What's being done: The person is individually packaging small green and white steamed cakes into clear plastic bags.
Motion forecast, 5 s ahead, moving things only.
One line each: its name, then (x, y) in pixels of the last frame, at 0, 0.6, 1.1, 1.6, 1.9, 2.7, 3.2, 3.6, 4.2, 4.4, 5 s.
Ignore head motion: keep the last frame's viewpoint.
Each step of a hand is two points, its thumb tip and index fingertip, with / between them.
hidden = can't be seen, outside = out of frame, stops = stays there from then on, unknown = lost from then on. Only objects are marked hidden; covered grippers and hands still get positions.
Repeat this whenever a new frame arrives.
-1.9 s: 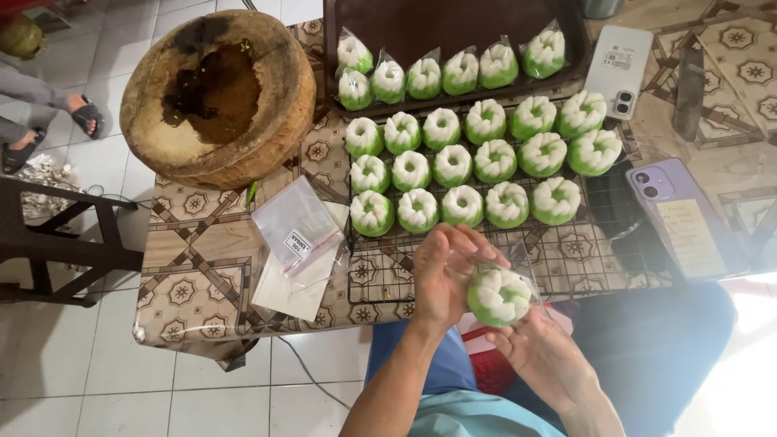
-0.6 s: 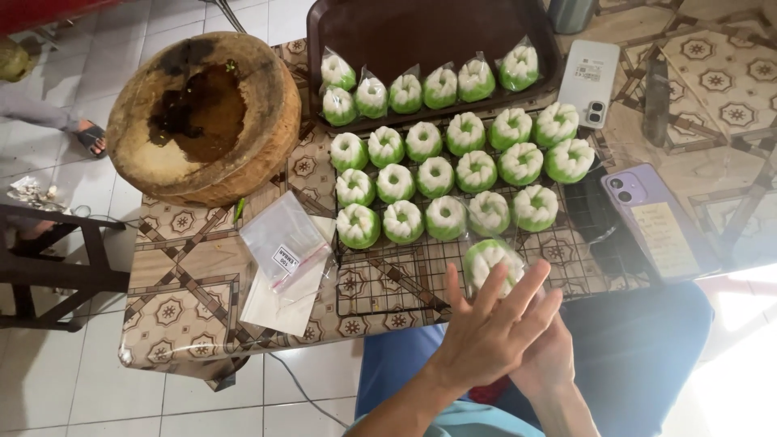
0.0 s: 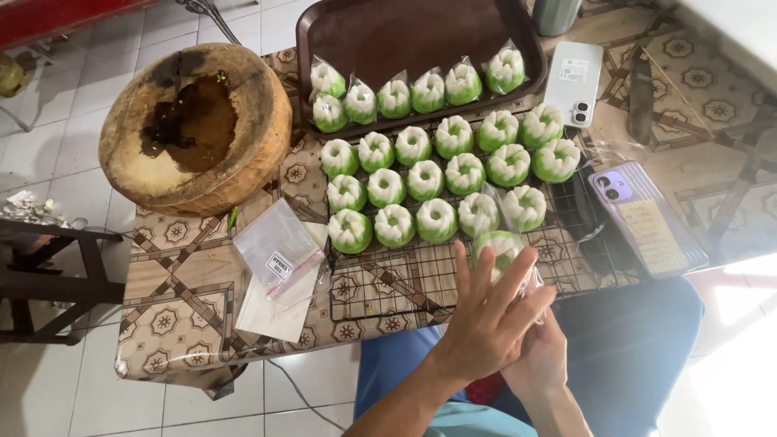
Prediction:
green and white cake in clear plastic bag: (499, 255) (511, 256) (506, 256) (505, 256) (502, 254) (473, 271) (472, 286) (505, 266) (523, 262) (514, 263) (499, 297)
left hand: (539, 296)/(552, 291) (484, 287)/(478, 279) (480, 282)/(479, 278) (483, 289)/(483, 298) (496, 302)/(481, 286) (545, 299)/(548, 268) (538, 308)/(550, 309) (556, 328)/(587, 317) (520, 304)/(499, 311) (504, 310)/(496, 310) (428, 302)/(429, 322)
right hand: (532, 295)/(506, 279) (534, 281)/(509, 247) (527, 278)/(505, 252) (527, 277)/(506, 248) (519, 274)/(505, 245) (521, 290)/(519, 259) (531, 305)/(531, 267) (548, 324)/(545, 273) (549, 298)/(532, 255) (544, 301)/(528, 261) (532, 302)/(512, 283)

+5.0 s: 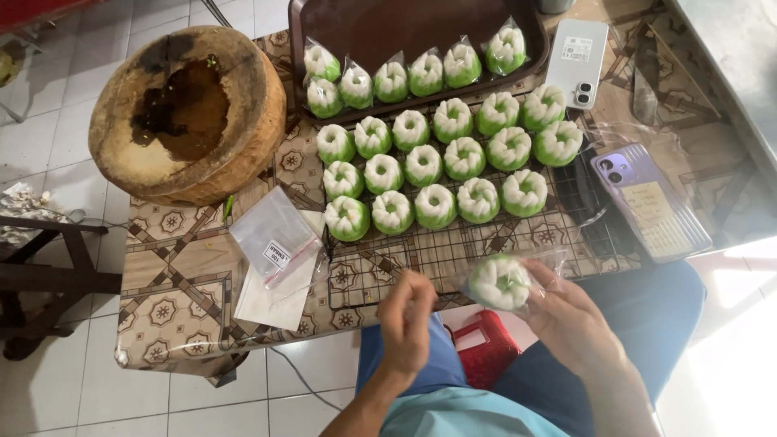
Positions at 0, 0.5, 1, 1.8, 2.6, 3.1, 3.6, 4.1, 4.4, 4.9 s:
green and white cake in clear plastic bag: (499, 283) (498, 324) (512, 301) (502, 299) (508, 292) (501, 299) (496, 303) (501, 305) (492, 304) (488, 322)
left hand: (427, 289)/(428, 309) (486, 300)/(500, 311) (492, 274)/(503, 287) (489, 270)/(498, 274) (497, 257)/(496, 268) (491, 259)/(492, 264) (509, 260)/(504, 266) (490, 261)/(491, 267) (484, 264)/(481, 270) (488, 272)/(503, 272)
right hand: (532, 287)/(513, 269) (523, 303)/(494, 293) (529, 271)/(533, 303) (527, 254)/(517, 260) (544, 247)/(530, 255) (522, 252)/(510, 262) (532, 251)/(522, 261) (547, 264)/(537, 279) (532, 281)/(525, 280) (523, 279)/(522, 267)

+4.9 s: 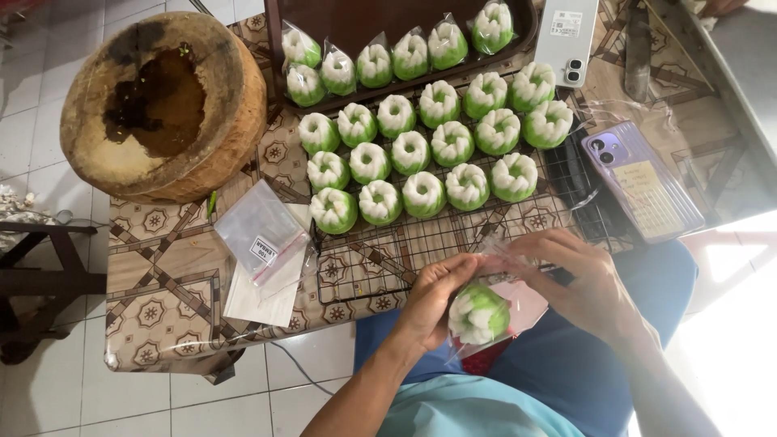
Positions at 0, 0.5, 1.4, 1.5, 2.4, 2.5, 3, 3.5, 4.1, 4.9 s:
green and white cake in clear plastic bag: (478, 314) (475, 313) (467, 316) (466, 313) (467, 316) (469, 317) (471, 319) (467, 320) (469, 330) (474, 327)
left hand: (477, 263)/(492, 262) (475, 262)/(490, 259) (467, 264)/(484, 264) (466, 262)/(480, 264) (469, 266)/(485, 267) (471, 265)/(488, 267) (476, 270)/(488, 274) (473, 270)/(489, 269) (480, 279)/(495, 284) (482, 274)/(490, 282)
right hand: (512, 270)/(510, 257) (503, 261)/(502, 257) (531, 232)/(522, 235) (510, 259)/(510, 254) (502, 263)/(501, 263) (496, 269)/(498, 262) (507, 264)/(500, 262) (517, 269)/(510, 260) (518, 256)/(522, 263) (518, 266)/(513, 268)

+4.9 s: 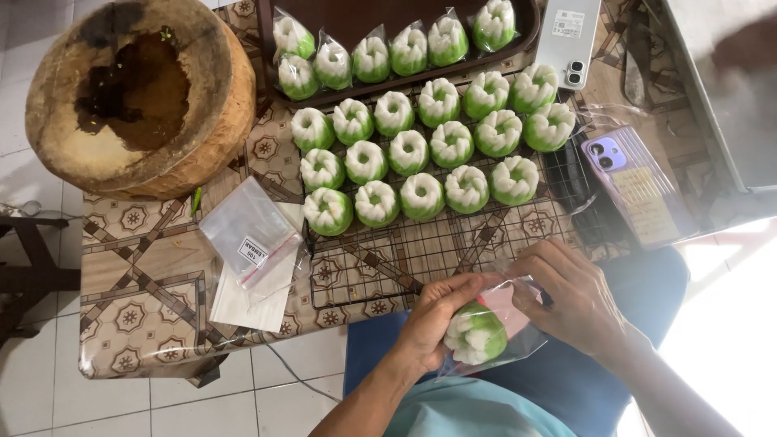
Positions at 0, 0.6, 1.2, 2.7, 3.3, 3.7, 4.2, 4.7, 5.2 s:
green and white cake in clear plastic bag: (475, 335) (473, 330) (484, 332) (465, 315) (467, 297) (477, 305) (470, 311) (478, 310) (477, 307)
left hand: (482, 280)/(490, 289) (477, 276)/(494, 280) (492, 280)/(512, 281) (467, 262)/(481, 264) (448, 248)/(468, 244) (456, 259)/(462, 267) (443, 257)/(460, 277) (464, 271)/(456, 279) (446, 262)/(459, 278)
right hand: (520, 273)/(515, 276) (534, 272)/(529, 269) (527, 268)/(531, 273) (663, 98)/(664, 144) (508, 279)/(495, 279) (511, 268)/(500, 275) (485, 279)/(495, 294) (515, 270)/(491, 275) (506, 273)/(499, 285)

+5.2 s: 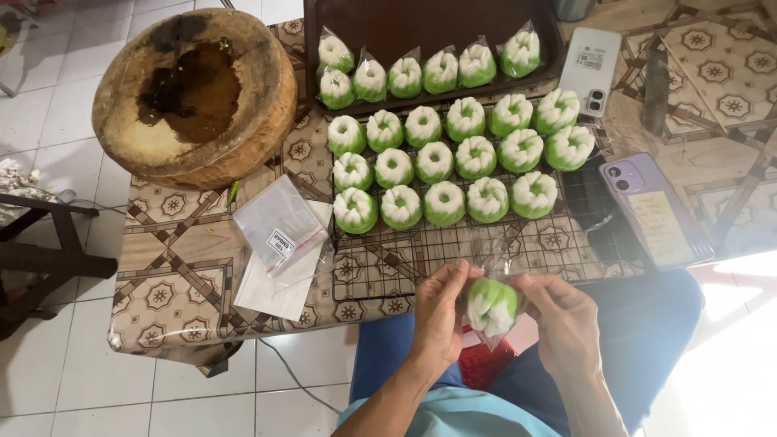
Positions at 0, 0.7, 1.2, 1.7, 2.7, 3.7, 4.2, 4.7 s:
green and white cake in clear plastic bag: (492, 307) (506, 311) (506, 313) (510, 315) (499, 318) (503, 310) (503, 316) (518, 321)
left hand: (465, 262)/(476, 278) (473, 261)/(495, 278) (467, 253)/(493, 266) (461, 251)/(495, 276) (486, 261)/(493, 278) (478, 256)/(482, 275) (472, 256)/(471, 263) (477, 248)/(485, 237)
right hand: (522, 276)/(514, 287) (533, 272)/(527, 282) (536, 268)/(526, 283) (537, 267)/(530, 284) (511, 285)/(514, 277) (487, 345)/(509, 271) (489, 335)/(511, 271) (498, 346)/(524, 276)

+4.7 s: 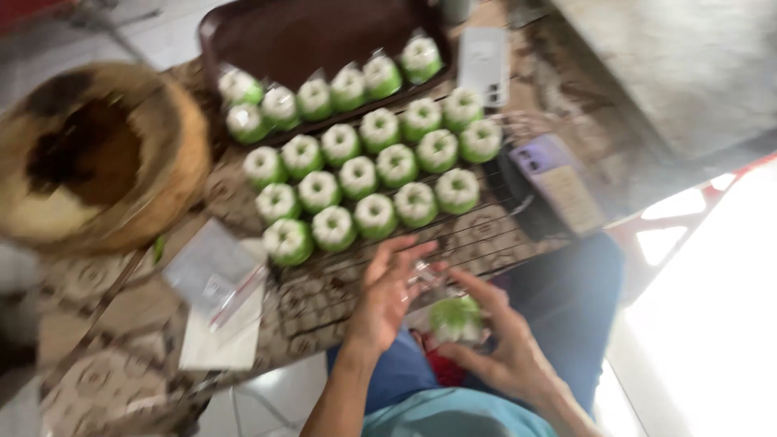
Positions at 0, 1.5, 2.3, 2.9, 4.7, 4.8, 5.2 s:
green and white cake in clear plastic bag: (456, 320) (455, 325) (451, 321) (448, 316) (266, 65) (268, 73) (268, 73)
left hand: (407, 257)/(416, 243) (441, 293)/(460, 295) (438, 327)/(450, 310) (419, 313)/(446, 287) unknown
right hand: (442, 349)/(455, 275) (440, 354)/(447, 288) (449, 360)/(438, 286) (458, 347)/(443, 280) (297, 84)/(273, 61) (309, 63)/(272, 34) (330, 21)/(316, 11)

